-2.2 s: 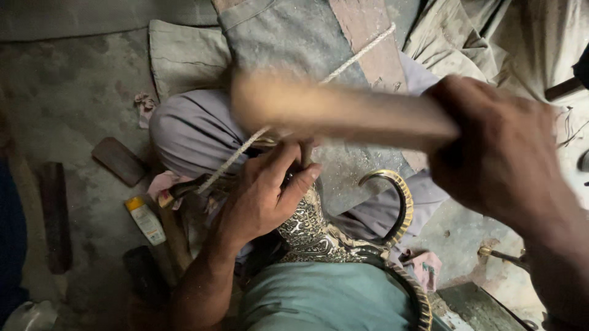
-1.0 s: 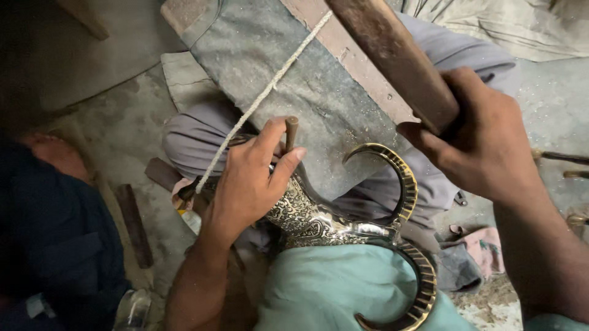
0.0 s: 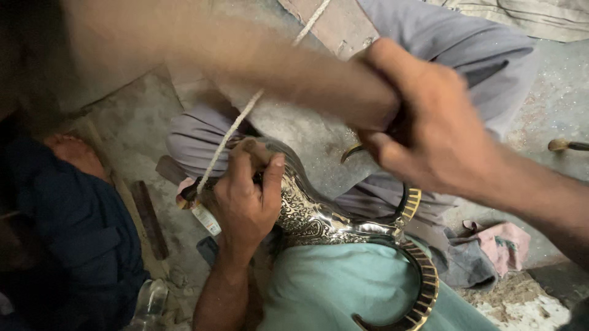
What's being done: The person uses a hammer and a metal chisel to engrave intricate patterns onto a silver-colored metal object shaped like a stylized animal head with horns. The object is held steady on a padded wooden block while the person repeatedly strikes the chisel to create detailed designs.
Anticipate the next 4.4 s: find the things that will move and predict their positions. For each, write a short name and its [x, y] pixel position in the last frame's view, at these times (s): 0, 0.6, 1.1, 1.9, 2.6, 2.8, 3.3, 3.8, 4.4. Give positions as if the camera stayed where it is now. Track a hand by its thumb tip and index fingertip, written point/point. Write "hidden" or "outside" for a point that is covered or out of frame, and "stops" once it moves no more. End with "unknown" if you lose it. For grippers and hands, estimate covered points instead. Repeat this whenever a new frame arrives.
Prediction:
wooden mallet stick: [308, 81] [355, 112] [362, 111] [400, 77] [349, 34] [334, 47] [350, 79] [327, 66] [372, 35]
metal chisel: [260, 161] [264, 164] [268, 161] [254, 144] [252, 143] [252, 140] [254, 142] [248, 139] [269, 127]
left hand: [277, 159]/[258, 144] [280, 158]/[261, 142] [283, 159]/[270, 147] [272, 142]/[253, 125] [268, 145]/[253, 132] [268, 143]/[253, 132] [267, 143]/[252, 129] [263, 144]/[249, 128] [281, 136]/[266, 118]
right hand: [371, 122]/[355, 72] [386, 119]/[364, 73] [391, 109]/[384, 84] [430, 102]/[420, 52] [389, 62]/[339, 21] [394, 54]/[340, 19] [393, 65]/[351, 18] [373, 66]/[322, 20] [414, 66]/[398, 10]

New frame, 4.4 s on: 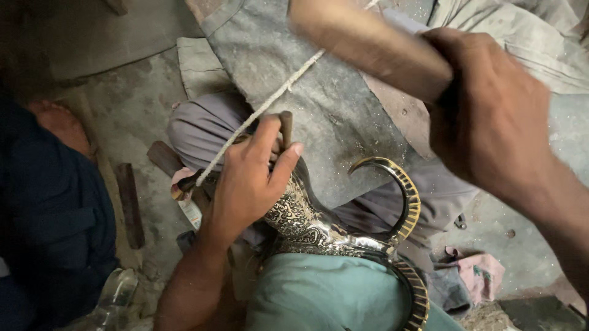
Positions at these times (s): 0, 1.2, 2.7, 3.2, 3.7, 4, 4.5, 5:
wooden mallet stick: [405, 63] [397, 99] [395, 86] [393, 72] [391, 79] [393, 95] [428, 111] [419, 102]
metal chisel: [286, 133] [288, 130] [278, 135] [276, 138] [279, 139] [279, 139] [258, 132] [299, 145]
left hand: [297, 144]/[284, 124] [297, 143]/[286, 117] [292, 142]/[279, 127] [295, 147]/[277, 140] [294, 149]/[280, 138] [295, 148]/[279, 140] [278, 139]/[266, 132] [309, 156]/[301, 135]
right hand: [439, 99]/[437, 45] [423, 101]/[409, 71] [407, 83]/[379, 64] [432, 96]/[417, 45] [418, 108]/[402, 63] [413, 113]/[399, 66] [443, 146]/[455, 102] [429, 160]/[445, 92]

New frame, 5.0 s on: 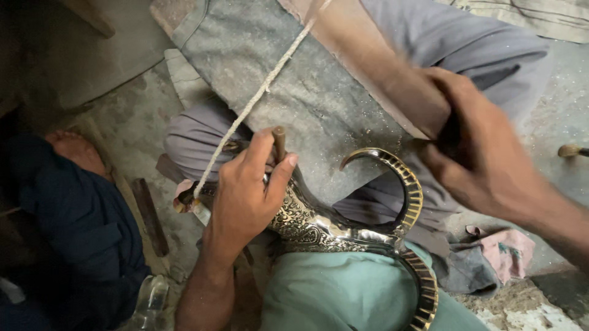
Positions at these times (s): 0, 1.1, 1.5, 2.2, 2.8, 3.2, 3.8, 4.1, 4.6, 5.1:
wooden mallet stick: [400, 83] [391, 85] [391, 69] [416, 81] [478, 151] [476, 147] [497, 143] [491, 135] [488, 138] [490, 258]
metal chisel: [280, 147] [273, 144] [273, 145] [276, 156] [177, 198] [187, 191] [200, 204] [163, 179] [187, 155] [184, 156]
engraved metal horned animal figurine: [304, 221] [304, 221] [304, 221] [304, 221] [304, 221] [293, 217] [289, 229] [276, 218] [276, 218] [292, 220]
left hand: [292, 157]/[280, 137] [287, 154]/[275, 137] [286, 154]/[275, 135] [291, 162]/[276, 153] [194, 201]/[176, 191] [204, 199]/[195, 188] [210, 211]/[198, 198] [186, 191]/[176, 178] [211, 174]/[192, 155] [187, 172]/[182, 177]
right hand: [420, 144]/[426, 68] [433, 111]/[416, 64] [433, 112]/[420, 72] [405, 134]/[393, 79] [454, 167]/[468, 154] [448, 167]/[460, 154] [470, 156]/[482, 146] [465, 152]/[472, 144] [461, 153]/[470, 146] [488, 298]/[473, 253]

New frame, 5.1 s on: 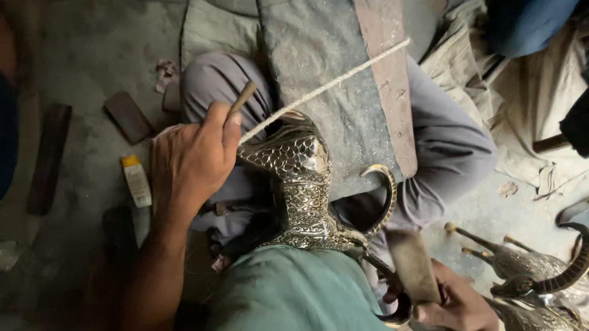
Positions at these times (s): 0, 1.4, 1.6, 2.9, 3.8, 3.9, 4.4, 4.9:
wooden mallet stick: [419, 280] [463, 220] [489, 201] [498, 209] [539, 235] [466, 213] [476, 216] [486, 227]
metal chisel: [239, 102] [306, 126] [346, 138] [392, 174] [397, 174] [396, 175] [398, 177] [404, 178]
engraved metal horned animal figurine: [306, 202] [357, 216] stops
left hand: [235, 117]/[221, 121] [325, 146]/[311, 130] [355, 160]/[350, 132] [378, 191]/[387, 169] [379, 191]/[396, 167] [378, 190]/[395, 169] [381, 192]/[391, 170] [382, 191]/[398, 172]
right hand: [414, 310]/[405, 277] [437, 247]/[453, 231] [463, 232]/[479, 206] [485, 211]/[506, 204] [488, 222]/[517, 205] [477, 228]/[490, 209] [484, 228]/[504, 214] [471, 243]/[488, 235]

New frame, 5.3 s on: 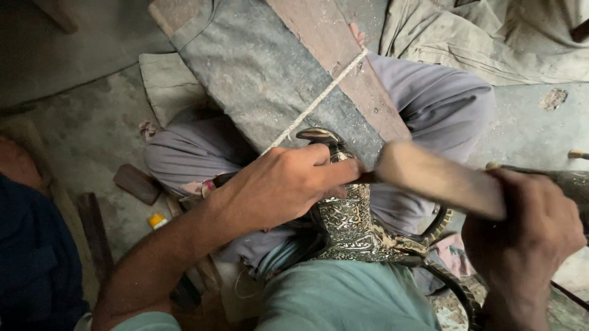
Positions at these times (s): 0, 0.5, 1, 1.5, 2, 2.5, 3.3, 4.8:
wooden mallet stick: [465, 188] [498, 188] [504, 171] [457, 179] [473, 181] [457, 181] [449, 59] [455, 64]
metal chisel: [361, 178] [339, 171] [360, 175] [356, 171] [355, 171] [330, 154] [314, 131] [319, 138]
left hand: [346, 194]/[360, 169] [342, 189]/[346, 165] [345, 191]/[358, 163] [346, 191]/[359, 161] [343, 191]/[354, 164] [333, 175]/[337, 148] [322, 163]/[319, 124] [323, 167]/[319, 138]
right hand: [484, 189]/[493, 172] [481, 198]/[504, 176] [482, 193]/[513, 174] [482, 187]/[484, 168] [488, 204]/[496, 174] [482, 204]/[491, 171] [443, 133]/[472, 92] [411, 138]/[427, 100]

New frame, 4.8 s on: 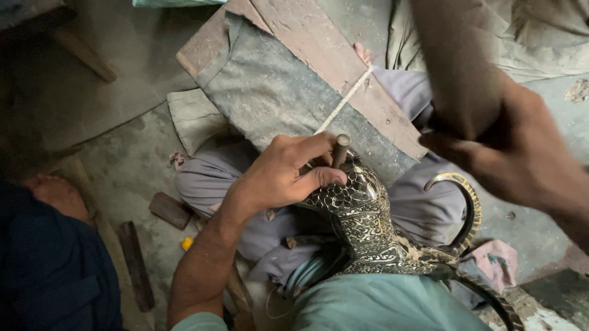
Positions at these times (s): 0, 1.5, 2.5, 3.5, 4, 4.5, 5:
wooden mallet stick: [465, 74] [507, 112] [459, 132] [457, 153] [512, 109] [477, 162] [501, 153]
metal chisel: [339, 154] [337, 175] [348, 179] [343, 186] [350, 180] [348, 182] [353, 180]
left hand: [344, 181]/[339, 154] [346, 202]/[345, 167] [354, 203]/[346, 172] [350, 206]/[351, 171] [349, 207]/[345, 179] [349, 207]/[350, 175] [348, 205]/[352, 171]
right hand: [429, 147]/[441, 110] [485, 172]/[514, 135] [480, 172]/[467, 140] [506, 157]/[492, 129] [484, 171]/[502, 131] [500, 173]/[491, 143] [511, 177]/[521, 147]

